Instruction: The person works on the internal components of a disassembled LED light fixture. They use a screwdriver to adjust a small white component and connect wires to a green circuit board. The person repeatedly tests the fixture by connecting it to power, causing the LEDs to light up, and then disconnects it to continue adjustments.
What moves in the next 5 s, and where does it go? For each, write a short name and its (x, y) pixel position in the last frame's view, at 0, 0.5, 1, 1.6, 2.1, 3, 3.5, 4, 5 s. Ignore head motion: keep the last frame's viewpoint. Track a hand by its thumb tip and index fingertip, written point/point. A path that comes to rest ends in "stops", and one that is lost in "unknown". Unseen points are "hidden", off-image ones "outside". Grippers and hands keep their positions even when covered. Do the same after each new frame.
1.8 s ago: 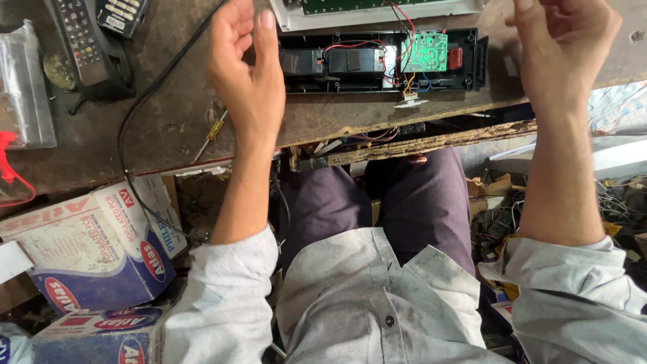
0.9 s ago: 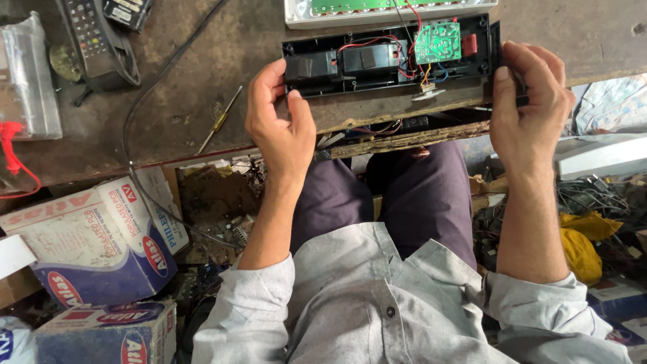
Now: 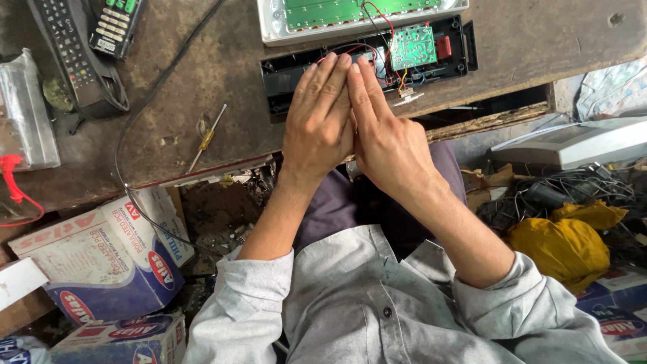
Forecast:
left hand: (347, 99)/(349, 68) (353, 91)/(309, 58) (353, 91)/(322, 56) (352, 93)/(335, 56) (383, 122)/(376, 100) (380, 85)/(377, 40) (380, 85)/(390, 43) (377, 86)/(389, 45) (376, 95)/(380, 57)
right hand: (363, 131)/(360, 66) (365, 139)/(358, 87) (364, 125)/(357, 62) (360, 121)/(358, 62) (427, 120)/(435, 97) (434, 89)/(451, 45) (436, 86)/(454, 47) (435, 85)/(454, 47) (456, 88)/(470, 72)

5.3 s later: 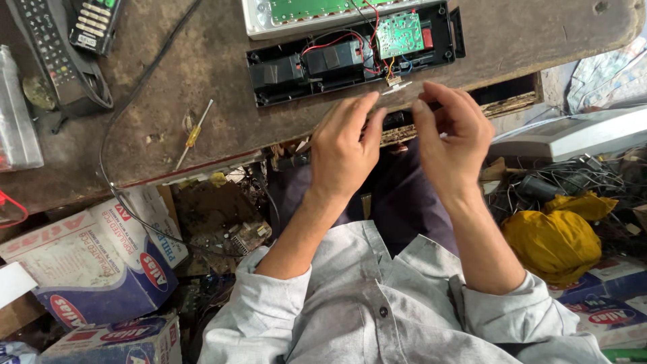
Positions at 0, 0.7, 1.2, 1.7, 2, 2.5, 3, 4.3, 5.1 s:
small white wired switch: (395, 87) (395, 69) (401, 79) (406, 82) (409, 84) (405, 82) stops
left hand: (380, 111)/(374, 93) (378, 67)/(381, 59) (379, 95)/(386, 84) (373, 84)/(401, 63) (377, 80)/(416, 62) (382, 79)/(399, 63) (393, 83)/(395, 62) (389, 77)/(395, 62) (389, 71)/(396, 61)
right hand: (418, 102)/(427, 86) (410, 79)/(411, 61) (404, 84)/(411, 62) (414, 76)/(421, 58) (417, 78)/(436, 64) (414, 80)/(435, 67) (395, 99)/(413, 60) (394, 98)/(408, 64) (391, 94)/(410, 60)

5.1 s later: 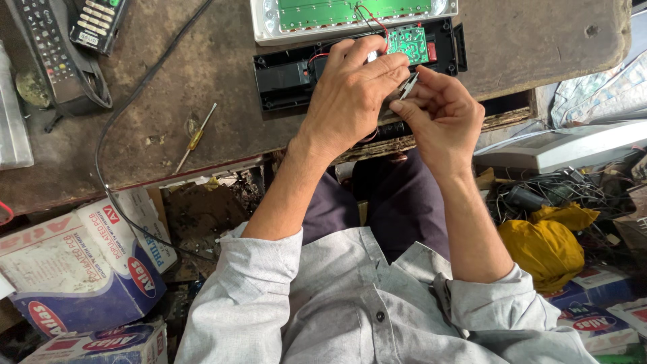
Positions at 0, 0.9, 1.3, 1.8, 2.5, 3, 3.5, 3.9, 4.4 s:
white LED light panel: (354, 11) (354, 11) (354, 11) (356, 5) outside stops
left hand: (398, 79)/(405, 70) (392, 80)/(404, 66) (393, 76)/(405, 65) (382, 80)/(401, 67) (393, 81)/(402, 67) (390, 80)/(403, 67) (397, 81)/(408, 65) stops
right hand: (397, 102)/(417, 70) (398, 99)/(418, 67) (429, 78)/(441, 50) unknown

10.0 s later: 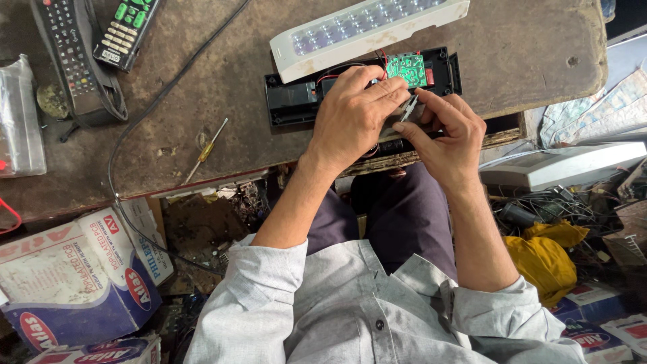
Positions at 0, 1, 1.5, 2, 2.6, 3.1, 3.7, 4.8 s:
small white wired switch: (409, 107) (394, 130) stops
thin yellow-handled screwdriver: (205, 152) (211, 156) (319, 161) (427, 166) (453, 141) (432, 142) (425, 143) (447, 130)
wooden tool drawer: (403, 158) (396, 168) (400, 180) stops
left hand: (395, 104)/(406, 90) (216, 155)/(209, 134) (405, 203)/(407, 188) (397, 172)/(390, 156) (389, 129)/(394, 132) stops
right hand: (394, 126)/(417, 90) (384, 182)/(401, 154) (406, 208)/(403, 195) (451, 166)/(432, 170) (448, 137)/(445, 129) (430, 141)/(435, 135) (422, 143)/(424, 137) (434, 127)/(443, 121)

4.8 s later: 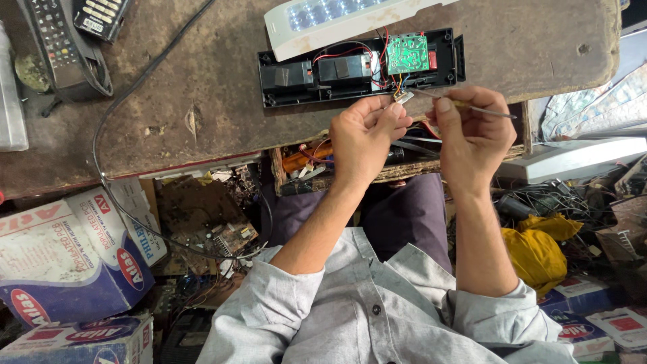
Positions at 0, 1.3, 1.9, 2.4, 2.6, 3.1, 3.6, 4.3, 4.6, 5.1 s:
small white wired switch: (403, 98) (403, 100) (404, 100) (405, 98) (403, 98) (404, 96) (401, 96) (406, 62) (404, 67) (402, 104)
thin yellow-handled screwdriver: (460, 104) (451, 110) (445, 111) (438, 118) (441, 114) (464, 121) (464, 165) (464, 173) (463, 174) (455, 176)
left hand: (397, 106)/(398, 101) (397, 107)/(399, 101) (396, 107)/(398, 101) (397, 105)/(399, 101) (396, 106)/(398, 101) (397, 105)/(400, 100) (395, 107)/(397, 98) (391, 61)/(395, 74) (385, 59)/(387, 82) (343, 161)/(323, 193)
right hand: (445, 101)/(456, 94) (439, 105)/(446, 100) (434, 109)/(441, 103) (427, 114)/(429, 107) (429, 110)/(431, 106) (464, 118)/(457, 114) (454, 159)/(459, 146) (449, 160)/(455, 148) (449, 160)/(454, 147) (442, 164)/(449, 148)

